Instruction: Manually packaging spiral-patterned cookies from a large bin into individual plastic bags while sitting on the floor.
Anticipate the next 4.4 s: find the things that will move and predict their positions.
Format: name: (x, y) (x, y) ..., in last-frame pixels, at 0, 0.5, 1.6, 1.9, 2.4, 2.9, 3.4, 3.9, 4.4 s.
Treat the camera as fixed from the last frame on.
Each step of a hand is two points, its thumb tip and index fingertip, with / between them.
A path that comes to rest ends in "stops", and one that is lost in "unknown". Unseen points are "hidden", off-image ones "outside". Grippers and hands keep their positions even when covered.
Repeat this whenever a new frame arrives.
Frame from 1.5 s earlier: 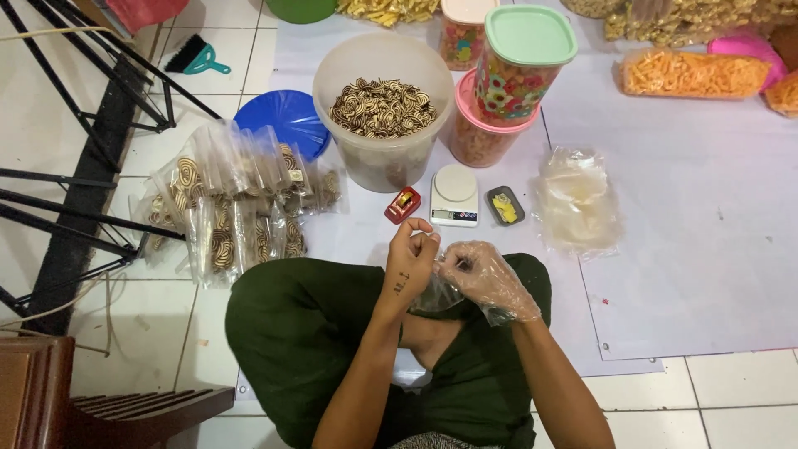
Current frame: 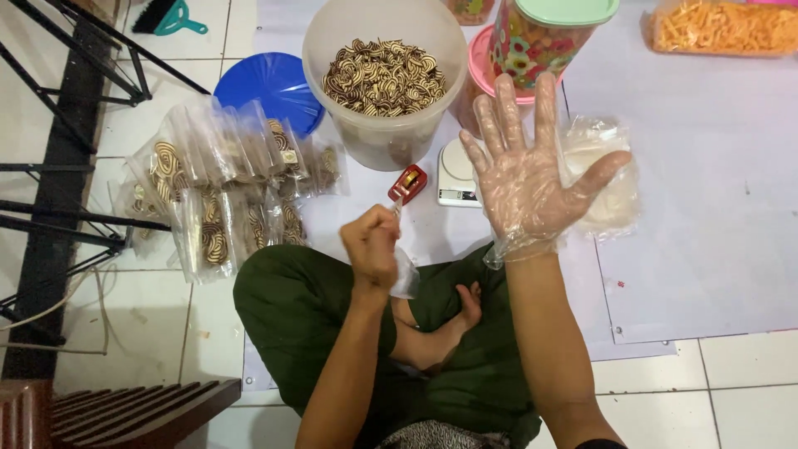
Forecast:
clear plastic bag of spiral cookies: (400, 264) (489, 329) (489, 329) (489, 329) (489, 329) (489, 329) (464, 267) (437, 258) (424, 238)
left hand: (385, 229)/(397, 241) (503, 252)/(503, 247) (555, 275)/(538, 278) (567, 296)/(537, 292) (570, 276)/(579, 281) (549, 267)/(566, 270) (465, 216)/(452, 191) (410, 180)/(405, 173) (428, 221)/(409, 197)
right hand: (625, 160)/(544, 76) (640, 164)/(580, 79) (571, 152)/(590, 109) (596, 169)/(590, 136) (514, 181)/(589, 153) (590, 155)/(584, 117) (549, 197)/(544, 152) (434, 256)/(427, 250) (442, 246)/(431, 235)

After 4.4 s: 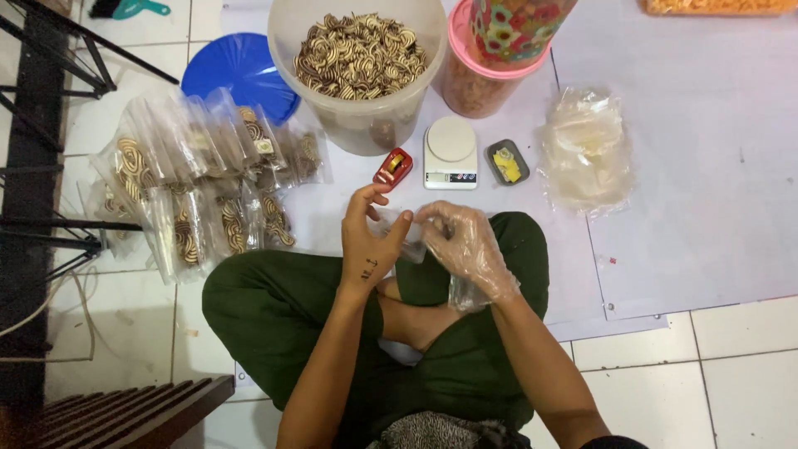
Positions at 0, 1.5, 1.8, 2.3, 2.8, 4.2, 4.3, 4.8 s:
clear plastic bag of spiral cookies: (405, 233) (409, 249) (413, 212) (428, 201) (435, 167) (413, 202) stops
left hand: (411, 209)/(390, 185) (403, 249)/(394, 234) (389, 203)/(395, 200) (395, 174)/(402, 181) (412, 165)/(409, 122) (387, 199)/(386, 202) stops
right hand: (429, 233)/(417, 222) (440, 232)/(430, 222) (463, 214)/(452, 204) (468, 175)/(460, 180) (482, 147)/(472, 141) (498, 167)/(494, 156) (497, 166)/(492, 154) (501, 167)/(500, 160)

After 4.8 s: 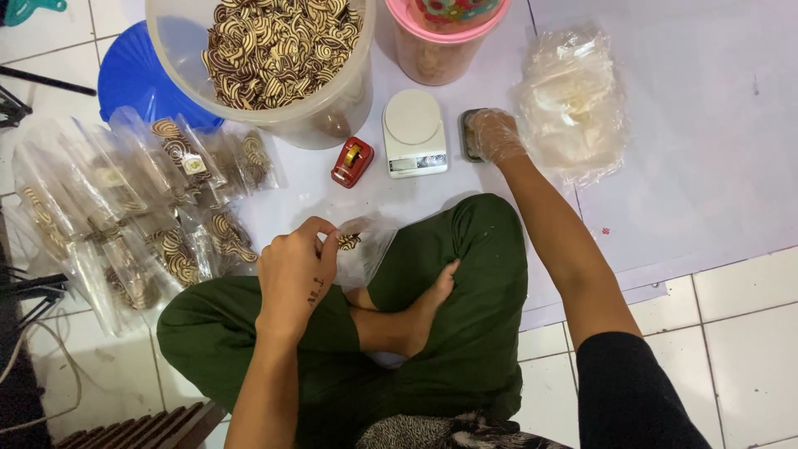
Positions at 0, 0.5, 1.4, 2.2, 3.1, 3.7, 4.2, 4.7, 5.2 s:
clear plastic bag of spiral cookies: (358, 246) (361, 247) (374, 258) (353, 254) (342, 260) (348, 265) (342, 268) (334, 287) (327, 279)
small yellow-green paper label: hidden (476, 124) (387, 277) (348, 243) (370, 250) (344, 286) (360, 274) (344, 300) hidden
left hand: (328, 235)/(331, 240) (333, 235)/(333, 237) (357, 233)/(353, 234) (242, 287)/(203, 252) (309, 265)/(344, 216) (333, 271)/(348, 226) (329, 289)/(340, 248) (330, 288)/(337, 263) (328, 275)/(337, 243)
right hand: (474, 141)/(473, 132) (487, 122)/(486, 117) (407, 278)/(394, 279) (372, 258)/(367, 244) (399, 270)/(399, 252) (370, 296)/(393, 292) (380, 277)/(414, 258) (339, 295)/(386, 304) (345, 313)/(350, 291)

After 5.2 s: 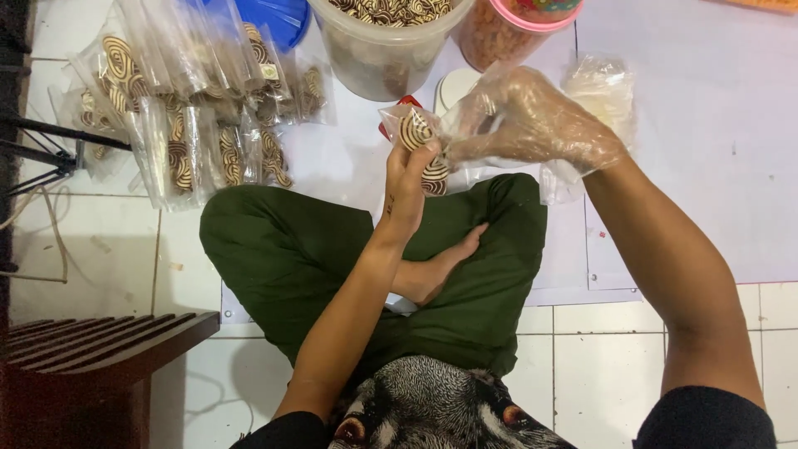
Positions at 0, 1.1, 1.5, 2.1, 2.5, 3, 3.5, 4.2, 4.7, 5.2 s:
clear plastic bag of spiral cookies: (434, 145) (441, 145) (436, 147) (453, 135) (497, 141) (474, 134) (461, 151) (474, 198) (494, 238) (496, 276)
left hand: (429, 147)/(436, 129) (436, 136)/(447, 133) (434, 126)/(445, 134) (423, 146)/(435, 138) (460, 194)/(461, 151) (450, 144)/(463, 153) (425, 154)/(445, 164) (408, 215)/(418, 153) (443, 234)/(454, 218) (444, 244)/(454, 240)
right hand: (455, 163)/(463, 146) (453, 164)/(464, 150) (454, 173)/(446, 159) (509, 90)/(496, 74) (537, 116)/(516, 115) (580, 140)/(545, 99) (571, 121)/(572, 104) (536, 171)/(511, 180) (574, 286)/(625, 169) (511, 200)/(514, 188)

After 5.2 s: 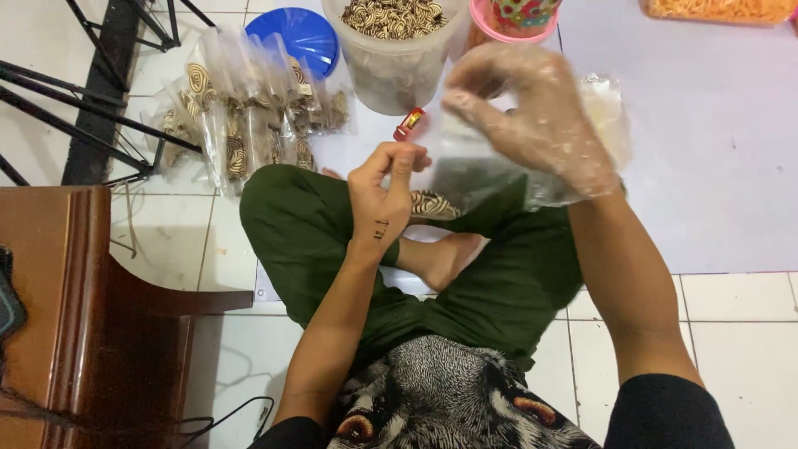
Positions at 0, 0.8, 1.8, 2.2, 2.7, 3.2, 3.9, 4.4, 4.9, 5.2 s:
clear plastic bag of spiral cookies: (451, 175) (468, 109) (447, 120) (453, 112) (441, 111) (426, 118) (427, 105) (425, 104) (444, 110) (437, 109)
left hand: (411, 155)/(422, 157) (436, 98)/(428, 74) (416, 102)/(428, 92) (411, 95)/(430, 99) (420, 92)/(427, 75) (400, 96)/(412, 88) (396, 102)/(403, 88) (391, 81)/(401, 73) (428, 90)/(431, 88) (399, 100)/(414, 88)
right hand: (449, 100)/(448, 88) (500, 87)/(494, 92) (485, 100)/(479, 94) (494, 94)/(487, 97) (475, 104)/(477, 93) (461, 103)/(457, 95) (464, 98)/(457, 89) (462, 89)/(461, 82) (465, 92)/(464, 86) (474, 95)/(468, 89)

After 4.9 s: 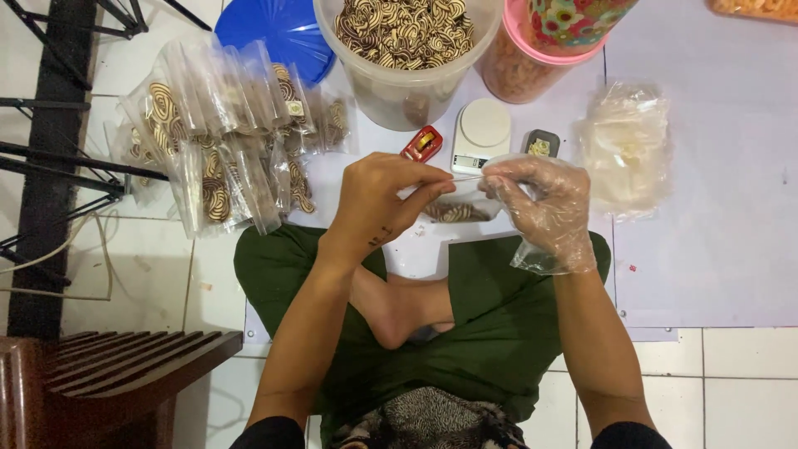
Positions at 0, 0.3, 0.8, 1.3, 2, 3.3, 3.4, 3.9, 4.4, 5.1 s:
clear plastic bag of spiral cookies: (459, 201) (451, 199) (419, 193) (396, 207) (428, 204) (446, 245) (445, 245) (456, 237) (470, 246) (474, 247)
left hand: (441, 180)/(446, 180) (405, 188)/(424, 182) (379, 199)/(385, 177) (364, 187)/(374, 179) (413, 193)/(420, 186) (437, 212)/(426, 216) (430, 209)/(428, 214) (463, 248)/(469, 228) (461, 243)/(469, 238) (473, 246)/(468, 248)
right hand: (487, 175)/(486, 171) (497, 175)/(490, 172) (459, 180)/(453, 174) (440, 200)/(429, 182) (451, 201)/(445, 193) (486, 249)/(480, 244) (488, 244)/(483, 239) (497, 229)/(485, 231) (485, 232)/(495, 238) (487, 237)/(491, 243)

